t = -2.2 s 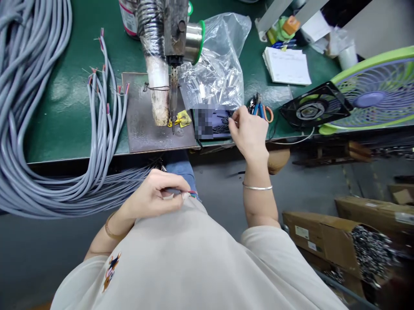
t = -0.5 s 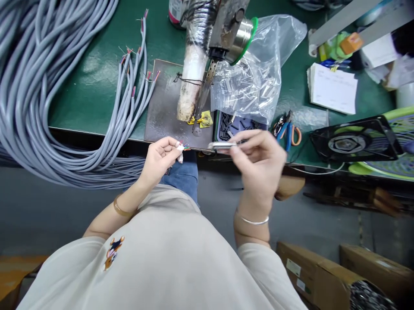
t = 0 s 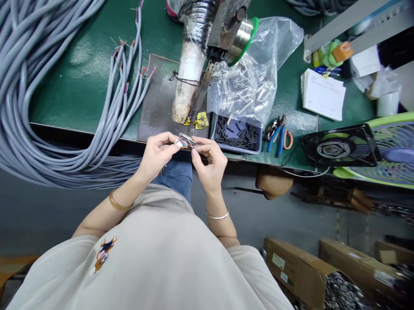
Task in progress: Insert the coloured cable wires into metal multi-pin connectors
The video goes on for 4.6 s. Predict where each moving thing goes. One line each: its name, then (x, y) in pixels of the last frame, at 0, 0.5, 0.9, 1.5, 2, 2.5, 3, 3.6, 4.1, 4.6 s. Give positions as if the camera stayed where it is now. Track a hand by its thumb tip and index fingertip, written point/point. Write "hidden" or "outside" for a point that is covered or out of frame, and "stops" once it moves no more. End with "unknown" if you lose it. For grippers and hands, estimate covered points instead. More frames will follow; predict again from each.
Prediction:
grey cable with coloured wire ends: (171, 146) (174, 139) (175, 137) (173, 141) stops
right hand: (193, 150)/(193, 154) (196, 147)/(195, 152) (196, 146)/(195, 150) (197, 148)/(195, 153) (194, 145)/(193, 149) (193, 147)/(192, 151) (193, 147)/(192, 150) (192, 144)/(192, 147) stops

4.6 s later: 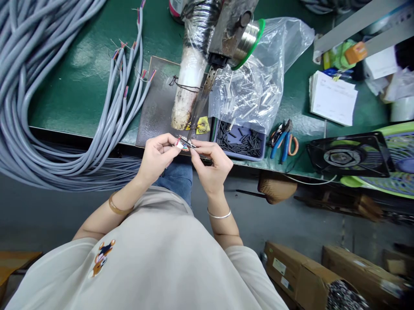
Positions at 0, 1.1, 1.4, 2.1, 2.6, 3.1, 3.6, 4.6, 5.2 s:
grey cable with coloured wire ends: (170, 147) (171, 145) (171, 145) (166, 159) (168, 160) (166, 158) (167, 158) (172, 152) (173, 151)
metal multi-pin connector: (186, 142) (188, 139) (186, 142) (187, 157) (183, 156) (180, 151) (182, 151) (186, 140) (189, 139)
thin silver wire: hidden (214, 128) (215, 135) hidden hidden (225, 147) (222, 141) (217, 132) (218, 131)
left hand: (185, 146)/(180, 151) (187, 144)/(180, 147) (185, 143)/(180, 148) (182, 157)/(180, 154) (185, 163)/(180, 157) (183, 158)/(174, 157) (183, 160)/(179, 160) (182, 145)/(181, 145) (182, 144)/(183, 142)
right hand: (193, 150)/(191, 153) (190, 147)/(190, 150) (190, 150)/(189, 154) (200, 154)/(198, 154) (184, 160)/(180, 159) (230, 160)/(235, 152) (192, 154)/(191, 159) (192, 150)/(190, 154) (192, 149)/(190, 150)

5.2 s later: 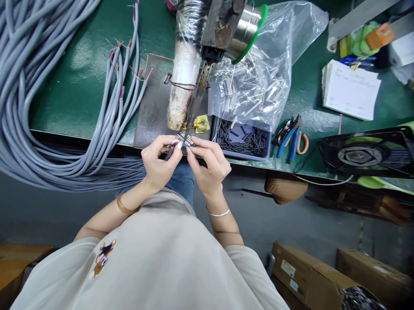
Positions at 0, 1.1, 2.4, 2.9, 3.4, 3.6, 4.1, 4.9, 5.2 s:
grey cable with coloured wire ends: (169, 152) (168, 152) (166, 155) (168, 152) (168, 153) (168, 155) (167, 161) (166, 156) (167, 151)
metal multi-pin connector: (185, 139) (183, 139) (179, 144) (182, 139) (182, 143) (183, 144) (183, 158) (179, 144) (179, 138)
left hand: (178, 144)/(179, 143) (179, 146)/(180, 146) (181, 151)/(177, 153) (180, 146)/(180, 147) (179, 148)/(179, 148) (181, 151)/(180, 151) (185, 165)/(178, 160) (178, 151)/(178, 153) (178, 146)/(178, 147)
right hand: (189, 150)/(186, 151) (188, 147)/(187, 152) (189, 155)/(188, 158) (190, 152)/(187, 155) (187, 153)/(185, 158) (191, 152)/(187, 156) (186, 163)/(188, 169) (187, 154)/(185, 159) (187, 149)/(186, 155)

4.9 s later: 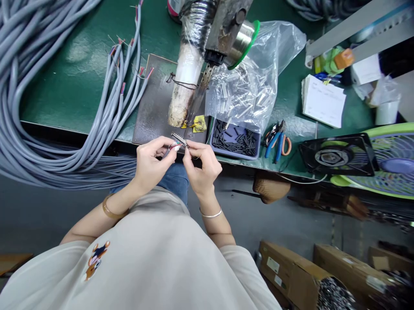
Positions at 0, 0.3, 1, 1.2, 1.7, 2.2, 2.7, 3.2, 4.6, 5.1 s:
grey cable with coloured wire ends: (166, 152) (167, 147) (169, 146) (169, 147) (171, 153) (163, 163) (165, 170) (163, 161) (169, 141) (168, 148)
metal multi-pin connector: (180, 140) (180, 135) (182, 136) (181, 137) (188, 152) (184, 160) (185, 166) (182, 155) (185, 136) (184, 138)
left hand: (178, 148)/(178, 149) (178, 143)/(178, 144) (179, 142)/(180, 142) (179, 145)/(179, 144) (189, 151)/(179, 152) (183, 167)/(177, 158) (181, 175)/(182, 177) (178, 162)/(173, 161) (185, 142)/(176, 143) (180, 145)/(181, 147)
right hand: (187, 151)/(185, 155) (187, 145)/(186, 151) (187, 144)/(185, 147) (186, 146)/(185, 151) (188, 158)/(190, 161) (188, 154)/(190, 159) (185, 153)/(189, 157) (192, 165)/(194, 166) (188, 150)/(186, 156) (189, 148)/(187, 155)

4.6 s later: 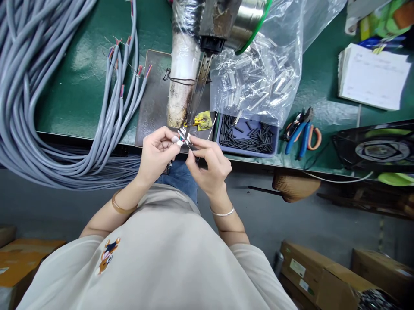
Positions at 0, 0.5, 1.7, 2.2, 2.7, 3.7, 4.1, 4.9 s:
grey cable with coloured wire ends: (169, 144) (169, 150) (174, 182) (158, 164) (165, 165) (166, 169) (164, 171) (163, 154)
metal multi-pin connector: (185, 138) (185, 140) (195, 180) (180, 158) (186, 158) (187, 160) (185, 162) (180, 147)
thin silver wire: hidden (213, 126) (280, 160) hidden hidden hidden hidden hidden
left hand: (185, 143)/(176, 145) (181, 147)/(182, 149) (185, 188)/(192, 188) (174, 165)/(172, 161) (181, 167)/(179, 167) (180, 176)/(182, 168) (184, 175)/(178, 173) (179, 157)/(169, 156)
right hand: (190, 152)/(188, 158) (191, 150)/(189, 157) (299, 189)/(265, 169) (243, 126)/(246, 130) (192, 160)/(191, 165) (191, 162)/(192, 152) (191, 160)/(188, 151) (191, 159)/(191, 160)

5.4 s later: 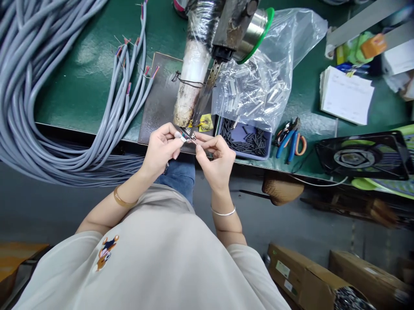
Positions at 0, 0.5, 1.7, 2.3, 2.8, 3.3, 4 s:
grey cable with coloured wire ends: (171, 139) (170, 139) (172, 148) (171, 155) (174, 181) (170, 178) (170, 178)
metal multi-pin connector: (189, 136) (188, 135) (189, 141) (187, 148) (193, 181) (188, 179) (188, 179)
grey cable with coloured wire ends: (140, 93) (140, 93) (140, 93) (140, 93) (140, 93) (128, 105) (149, 148)
thin silver wire: hidden hidden hidden hidden (256, 160) (248, 155) (236, 147)
left hand: (187, 139)/(176, 140) (188, 140)/(176, 139) (188, 150)/(182, 148) (189, 158)/(180, 158) (176, 180)/(178, 183) (135, 112)/(130, 109) (161, 156)/(152, 141)
right hand: (196, 146)/(200, 150) (194, 143)/(192, 146) (196, 148)/(194, 152) (195, 152)/(199, 156) (223, 173)/(230, 161) unknown

